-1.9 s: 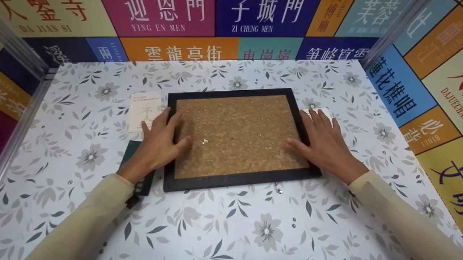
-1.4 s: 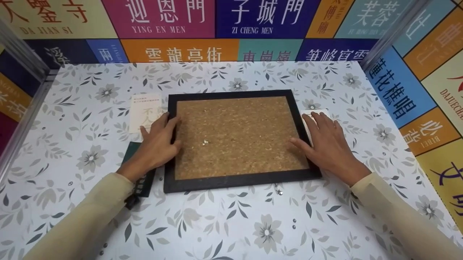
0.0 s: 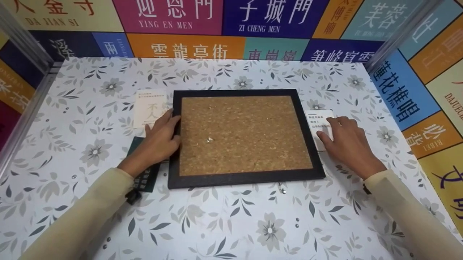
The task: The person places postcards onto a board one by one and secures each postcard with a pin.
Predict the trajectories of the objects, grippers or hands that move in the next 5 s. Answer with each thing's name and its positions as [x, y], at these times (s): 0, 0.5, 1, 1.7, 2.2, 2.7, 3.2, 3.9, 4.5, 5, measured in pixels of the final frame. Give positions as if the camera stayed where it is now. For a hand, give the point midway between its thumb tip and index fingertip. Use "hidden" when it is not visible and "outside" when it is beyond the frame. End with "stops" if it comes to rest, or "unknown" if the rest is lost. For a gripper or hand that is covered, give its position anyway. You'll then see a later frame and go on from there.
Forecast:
white postcard with black text: [322, 129] [323, 130] [323, 130] [324, 129] [326, 127] [331, 125] [331, 120] [323, 115] [311, 115] [302, 115]
right hand: [328, 122] [334, 134] [332, 138] [333, 136] [337, 132] [352, 125] [350, 122] [338, 121] [325, 121] [317, 121]

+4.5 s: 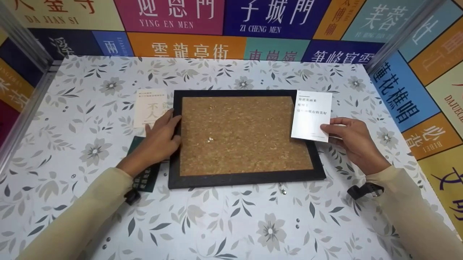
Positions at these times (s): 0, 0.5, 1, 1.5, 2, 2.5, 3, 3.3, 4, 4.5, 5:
white postcard with black text: [312, 116] [303, 116] [294, 115] [285, 116] [278, 118] [270, 119] [264, 119] [259, 119] [248, 120] [242, 118] [236, 116]
right hand: [326, 122] [318, 122] [310, 121] [302, 122] [294, 123] [287, 125] [279, 124] [275, 124] [264, 124] [258, 123] [252, 121]

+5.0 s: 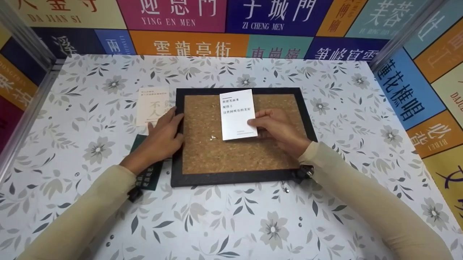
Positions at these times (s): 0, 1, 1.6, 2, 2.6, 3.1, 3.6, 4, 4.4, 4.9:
white postcard with black text: [238, 114] [226, 113] [220, 113] [214, 114] [208, 116] [206, 116] stops
right hand: [254, 119] [242, 116] [236, 116] [230, 117] [223, 119] [225, 120] [227, 124] stops

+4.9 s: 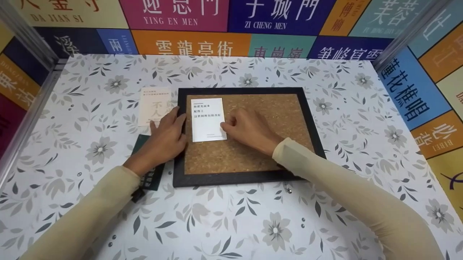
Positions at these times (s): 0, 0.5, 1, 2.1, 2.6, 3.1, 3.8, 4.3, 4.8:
left hand: [189, 119] [193, 118] [203, 124] [204, 125] unknown
right hand: [232, 125] [240, 128] [241, 132] [255, 153] [263, 165] [279, 176] [291, 187] [293, 186] [294, 186]

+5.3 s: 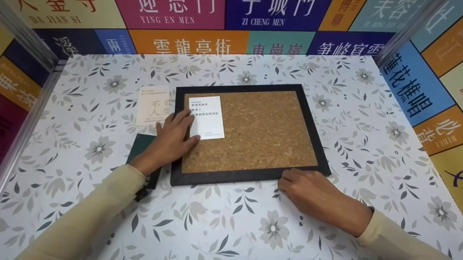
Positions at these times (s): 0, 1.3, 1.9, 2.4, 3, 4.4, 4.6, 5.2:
small silver thumbtack: hidden hidden hidden hidden [256, 148] [252, 130] [251, 128] [244, 125]
right hand: [286, 183] [272, 169] [266, 162] [263, 156] [260, 145] [257, 126] [256, 125] [249, 121]

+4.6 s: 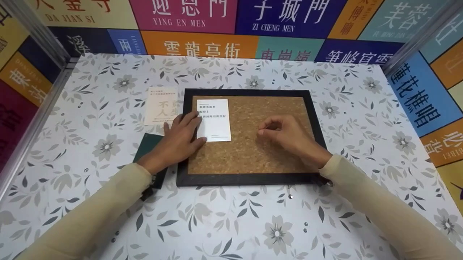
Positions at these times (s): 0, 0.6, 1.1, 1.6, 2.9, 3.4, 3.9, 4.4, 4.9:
small silver thumbtack: [258, 132] [251, 129] [246, 125] [243, 123] [238, 116] [236, 112] [233, 107] [229, 102] [226, 100]
right hand: [263, 129] [256, 125] [250, 121] [247, 120] [242, 112] [240, 110] [237, 105] [233, 99] [230, 96]

